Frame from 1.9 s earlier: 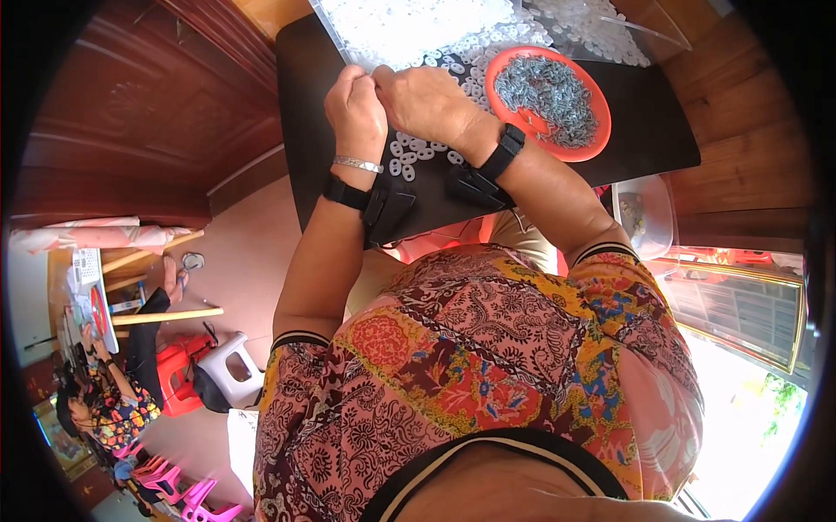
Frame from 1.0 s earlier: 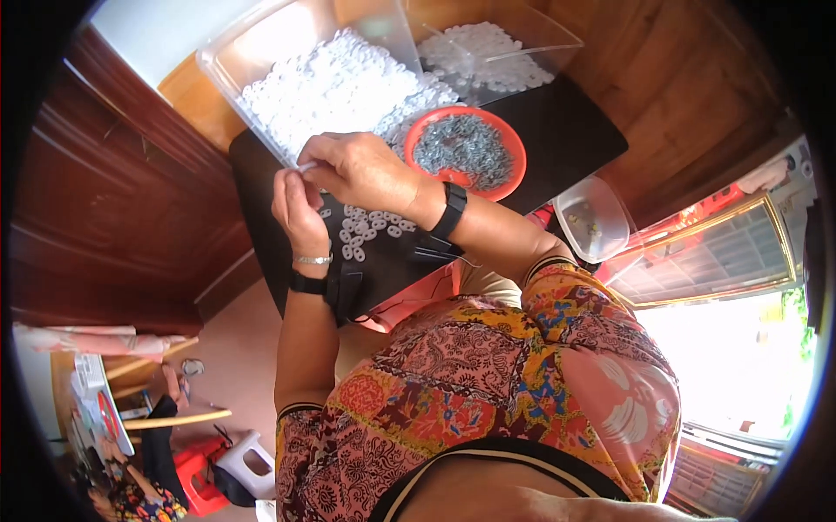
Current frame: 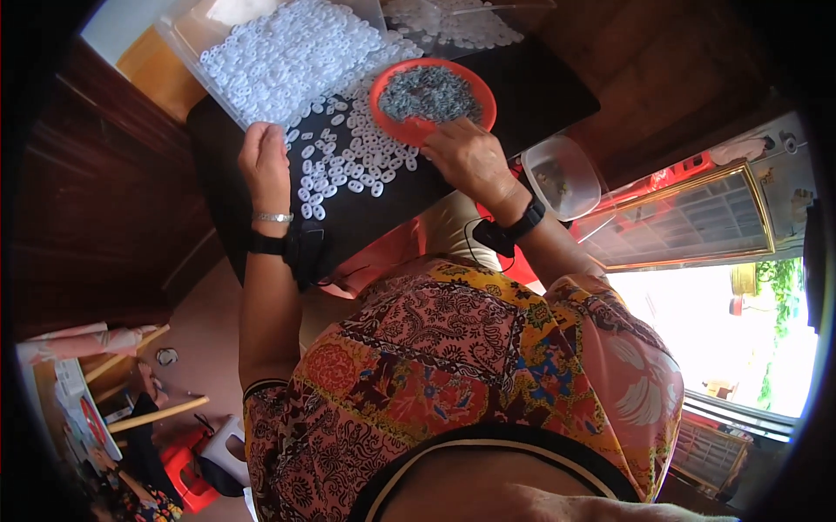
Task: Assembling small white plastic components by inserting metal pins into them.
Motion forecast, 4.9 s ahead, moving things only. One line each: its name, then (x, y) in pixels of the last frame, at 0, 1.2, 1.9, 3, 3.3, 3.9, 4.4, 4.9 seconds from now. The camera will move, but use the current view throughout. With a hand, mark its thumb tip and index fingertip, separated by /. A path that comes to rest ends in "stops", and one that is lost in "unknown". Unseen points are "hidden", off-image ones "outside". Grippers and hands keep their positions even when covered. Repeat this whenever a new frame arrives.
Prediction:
left hand: (275, 126)/(282, 134) (286, 126)/(288, 133) (292, 124)/(297, 131) (290, 129)/(295, 138) (266, 128)/(273, 135) (251, 132)/(258, 138) (276, 125)/(288, 129) (284, 114)/(294, 114)
right hand: (431, 153)/(434, 145) (436, 205)/(425, 165) (358, 81)/(350, 74) (346, 126)/(344, 118) (348, 111)/(347, 108) (335, 117)/(337, 110) (307, 124)/(311, 116) (295, 113)/(303, 112)

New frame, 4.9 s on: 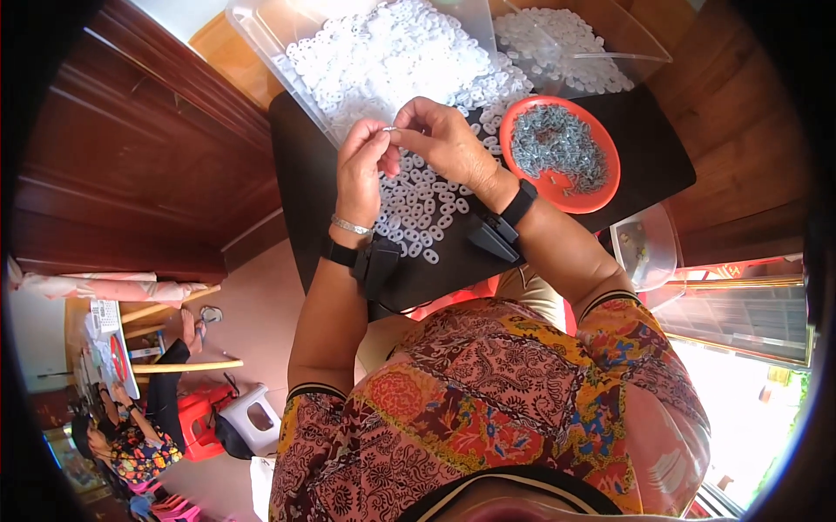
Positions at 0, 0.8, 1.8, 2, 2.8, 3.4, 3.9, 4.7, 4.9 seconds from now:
white oval plastic component: (388, 129) (387, 128) (381, 131) (381, 131) (380, 131) (404, 141) stops
left hand: (380, 133)/(391, 135) (388, 134)/(392, 138) (368, 129)/(383, 135) (360, 128)/(370, 134) (373, 127)/(381, 134) (399, 137)/(405, 145) stops
right hand: (392, 136)/(401, 134) (395, 131)/(394, 125) (387, 138)/(384, 126) (405, 134)/(401, 122) (549, 131)/(547, 126) (540, 102)/(541, 97) (554, 136)/(554, 131) (556, 140)/(557, 136) (561, 141)/(557, 139)

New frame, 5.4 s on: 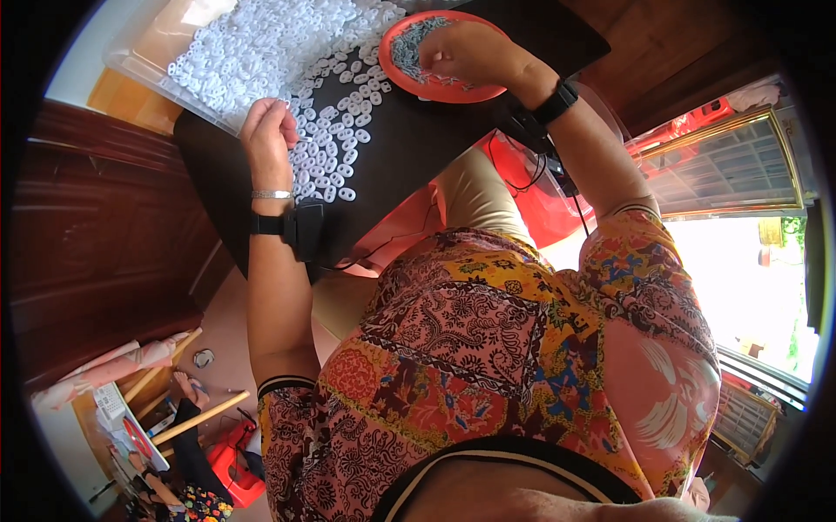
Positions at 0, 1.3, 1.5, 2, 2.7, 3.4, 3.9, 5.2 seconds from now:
small metal pin: hidden hidden hidden hidden (281, 83) (279, 90) (277, 101) (280, 98)
right hand: (436, 60)/(431, 58) (430, 70)/(428, 66) (440, 50)/(442, 46) (344, 34)/(346, 34) (281, 81)/(297, 97) (278, 87)/(295, 100) (279, 97)/(294, 97) (284, 95)/(289, 95)

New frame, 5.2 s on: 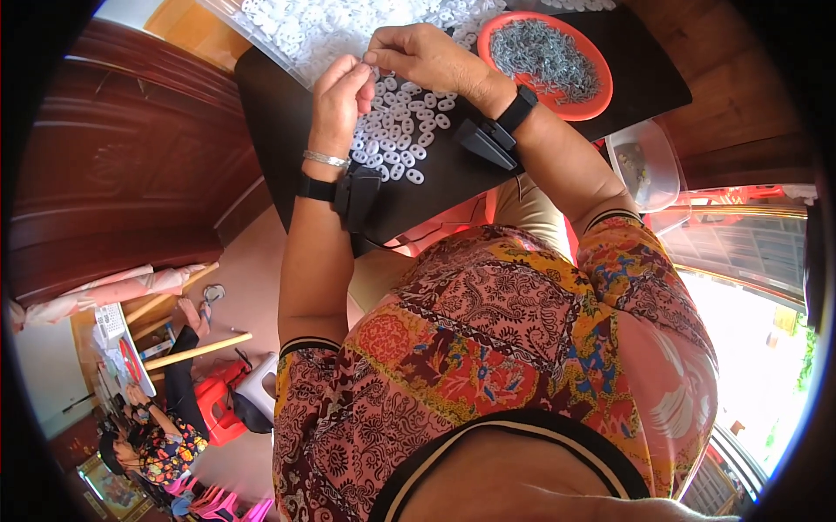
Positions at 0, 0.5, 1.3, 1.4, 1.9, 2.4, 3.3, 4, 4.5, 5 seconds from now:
white oval plastic component: (361, 61) (359, 61) (336, 62) (339, 63) (346, 63) (344, 63) (359, 64) stops
white oval plastic component: hidden hidden hidden hidden (364, 69) (359, 70) (362, 51) (364, 49) (361, 53) (356, 60)
left hand: (363, 64)/(369, 84) (364, 66)/(370, 87) (335, 63)/(345, 73) (335, 62)/(347, 74) (340, 62)/(352, 72) (336, 63)/(348, 73) (355, 65)/(364, 75) unknown
right hand: (369, 59)/(372, 59) (366, 59)/(376, 71) (392, 95)/(398, 87) (391, 97)/(394, 88) (370, 69)/(365, 70) (365, 72)/(358, 68) (371, 47)/(364, 47) (372, 47)/(367, 45) (370, 54)/(365, 51) (365, 75)/(361, 56)

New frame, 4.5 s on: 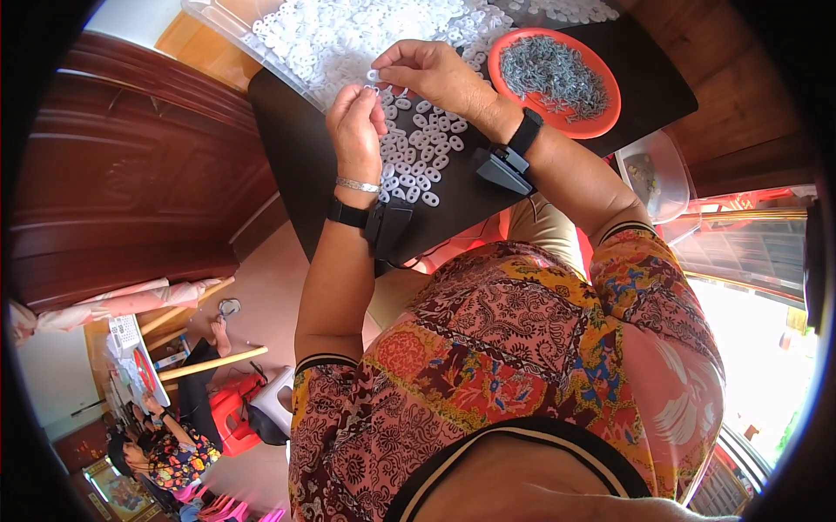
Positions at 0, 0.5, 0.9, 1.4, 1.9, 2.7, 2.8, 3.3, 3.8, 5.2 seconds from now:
left hand: (369, 90)/(378, 97) (365, 89)/(377, 97) (359, 88)/(377, 92) (363, 86)/(379, 95) (363, 88)/(380, 97) (361, 95)/(376, 107) (360, 94)/(377, 104) (351, 82)/(367, 91) (365, 78)/(377, 87) (370, 81)/(383, 89)
right hand: (382, 77)/(377, 74) (378, 98)/(374, 78) (381, 101)/(375, 77) (378, 108)/(369, 81) (380, 104)/(370, 88) (379, 112)/(372, 101) (379, 110)/(377, 99) outside (422, 67)/(417, 60) (405, 80)/(406, 72)

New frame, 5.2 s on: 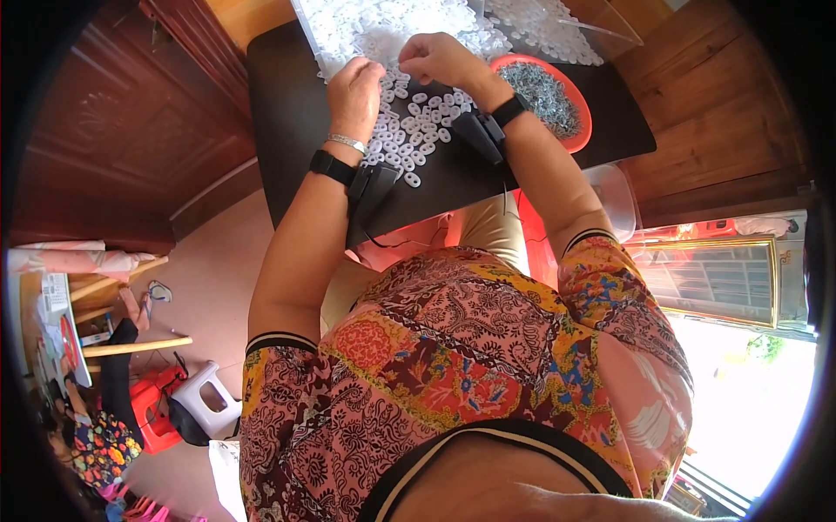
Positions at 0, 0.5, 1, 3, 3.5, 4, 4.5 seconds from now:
right hand: (405, 73)/(406, 67) (392, 59)/(389, 56) (385, 70)/(383, 67) (534, 108)/(531, 104) (535, 121)/(532, 116) (534, 112)/(531, 105) (414, 57)/(406, 56)

